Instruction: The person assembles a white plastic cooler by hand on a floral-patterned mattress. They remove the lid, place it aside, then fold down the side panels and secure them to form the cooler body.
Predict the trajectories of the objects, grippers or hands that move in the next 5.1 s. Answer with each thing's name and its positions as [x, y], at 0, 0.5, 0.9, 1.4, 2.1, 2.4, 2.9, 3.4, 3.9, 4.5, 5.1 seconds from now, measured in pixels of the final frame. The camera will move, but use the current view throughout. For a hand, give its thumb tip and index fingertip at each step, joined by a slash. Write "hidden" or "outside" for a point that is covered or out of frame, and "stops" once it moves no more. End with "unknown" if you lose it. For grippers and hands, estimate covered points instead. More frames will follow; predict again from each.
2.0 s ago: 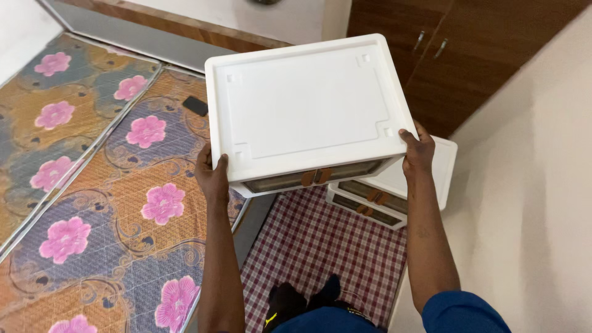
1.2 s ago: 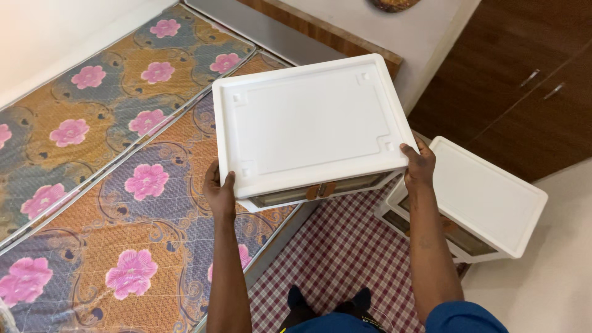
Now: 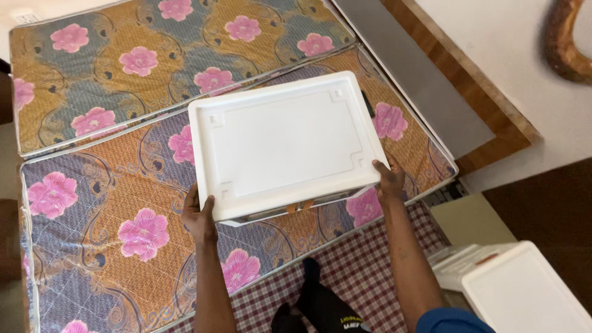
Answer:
white plastic lid: [285, 145] [267, 132] [261, 135] [262, 138] [261, 139] [261, 140] [263, 141] [264, 143] [214, 149] [199, 169] [192, 169]
white plastic cooler body: [298, 207] [286, 187] [281, 184] [282, 184] [282, 190] [281, 190] [283, 191] [282, 192] [240, 202] [225, 221] [218, 222]
left hand: [212, 199]/[200, 184] [206, 190]/[192, 180] [206, 191]/[192, 184] [210, 193]/[198, 186] [226, 197]/[210, 193] [227, 194]/[197, 197] [221, 199]/[204, 201] [217, 203]/[210, 200] [161, 221]/[153, 217] [148, 240]/[143, 239] [193, 234]/[185, 223]
right hand: [375, 162]/[378, 149] [349, 138]/[350, 128] [335, 135]/[337, 125] [332, 138]/[334, 131] [319, 153]/[326, 139] [317, 153]/[340, 136] [332, 148]/[337, 141] [334, 149]/[336, 146] [295, 156]/[299, 147] [278, 172]/[289, 166] [260, 194]/[267, 183]

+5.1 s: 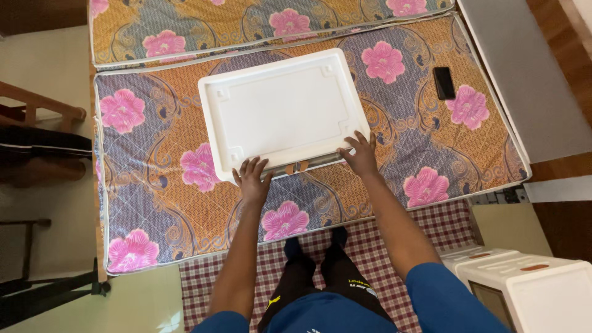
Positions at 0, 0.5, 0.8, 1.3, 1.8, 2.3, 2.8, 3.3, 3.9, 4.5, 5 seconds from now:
white plastic lid: [281, 113] [281, 120] [290, 121] [294, 119] [290, 121] [294, 119] stops
white plastic cooler body: [295, 168] [294, 173] [301, 174] [303, 173] stops
left hand: [272, 175]/[266, 163] [260, 181]/[263, 164] [271, 185]/[271, 162] [283, 183]/[282, 159] [289, 183]/[282, 160] [291, 186]/[285, 160] [289, 173]/[284, 163] [286, 169]/[283, 160] [287, 166]/[284, 157] [289, 164]/[285, 157] [249, 172]/[245, 180]
right hand: [339, 151]/[347, 141] [343, 160]/[345, 144] [345, 170]/[351, 142] [351, 173]/[347, 146] [357, 159]/[346, 148] [356, 151]/[351, 151] [356, 154]/[349, 149] [360, 156]/[358, 143] [361, 143]/[361, 145] [373, 136]/[367, 139] [372, 128]/[370, 132]

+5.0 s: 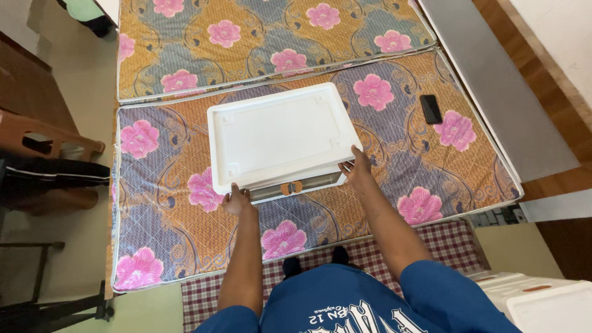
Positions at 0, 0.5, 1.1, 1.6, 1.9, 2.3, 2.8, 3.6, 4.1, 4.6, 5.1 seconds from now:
left hand: [237, 187]/[233, 195] [236, 181]/[220, 181] [230, 184]/[218, 178] [227, 181]/[216, 180] [232, 183]/[215, 181] [233, 186]/[214, 183] [235, 185]/[217, 181] [235, 187]/[216, 183] [234, 186]/[217, 183] [233, 184]/[218, 180] [264, 172]/[263, 170]

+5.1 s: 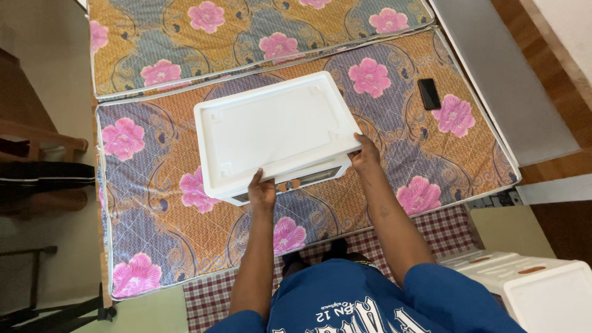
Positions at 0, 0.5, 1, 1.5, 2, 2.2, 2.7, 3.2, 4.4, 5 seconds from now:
left hand: [260, 170]/[259, 167] [303, 156]/[298, 152] [338, 166]/[321, 151] [350, 169]/[342, 159] [352, 181]/[344, 162] [350, 178]/[343, 163] [349, 178]/[342, 162] [346, 182]/[341, 162] [284, 186]/[286, 178] [238, 178]/[237, 175]
right hand: [357, 134]/[356, 134] [355, 123]/[352, 121] [350, 115]/[345, 116] [354, 125]/[350, 126] [347, 127]/[346, 125] [348, 125]/[344, 124] [346, 124]/[346, 125] [347, 126]/[348, 125] [353, 144]/[350, 141] [294, 161]/[298, 158]

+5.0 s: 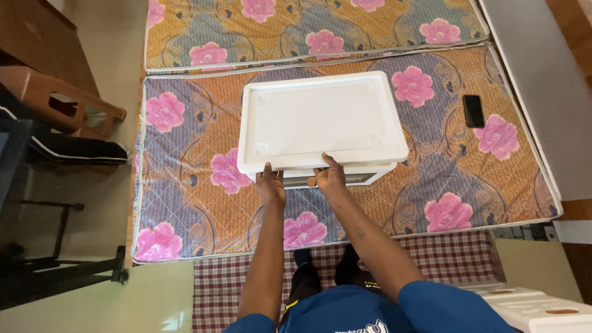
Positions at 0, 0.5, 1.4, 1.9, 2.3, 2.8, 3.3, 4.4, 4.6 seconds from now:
white plastic lid: [320, 120] [316, 123] [341, 108] [356, 96] [349, 89] [355, 88] [354, 95] [356, 102] [362, 100]
white plastic cooler body: [314, 179] [313, 181] [298, 169] [317, 162] [320, 161] [321, 155] [332, 168] [335, 174] [338, 171]
left hand: [267, 164]/[265, 162] [250, 166]/[243, 168] [337, 180]/[326, 183] [335, 159]/[337, 164] [335, 155]/[337, 158] [337, 149]/[339, 152] [324, 151]/[327, 154] [315, 154]/[313, 159] [321, 151]/[319, 156]
right hand: [323, 155]/[326, 153] [328, 157]/[329, 155] [344, 165]/[356, 155] [361, 167]/[374, 148] [366, 157]/[374, 137] [361, 152]/[364, 152] [369, 161]/[370, 159] [362, 164]/[361, 165] [361, 162]/[359, 163]

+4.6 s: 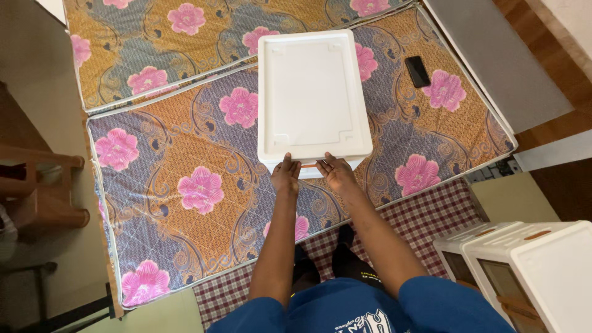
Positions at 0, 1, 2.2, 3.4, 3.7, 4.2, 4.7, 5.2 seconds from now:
white plastic lid: [312, 94] [306, 102] [292, 108] [292, 113] [285, 104] [286, 98] [334, 95] [423, 76]
white plastic cooler body: [309, 169] [308, 173] [266, 156] [262, 159] [266, 150] stops
left hand: [287, 154]/[287, 160] [281, 177]/[284, 175] [290, 161]/[286, 153] [291, 159]/[272, 147] [286, 158]/[266, 148] [284, 157]/[264, 143] [317, 152]/[300, 131] [402, 132]/[380, 113]
right hand: [327, 155]/[327, 156] [325, 157]/[324, 162] [337, 148]/[344, 138] [344, 147]/[345, 141] [340, 145]/[344, 137] [350, 145]/[346, 139] [386, 154]/[384, 147] [471, 136]/[465, 127]

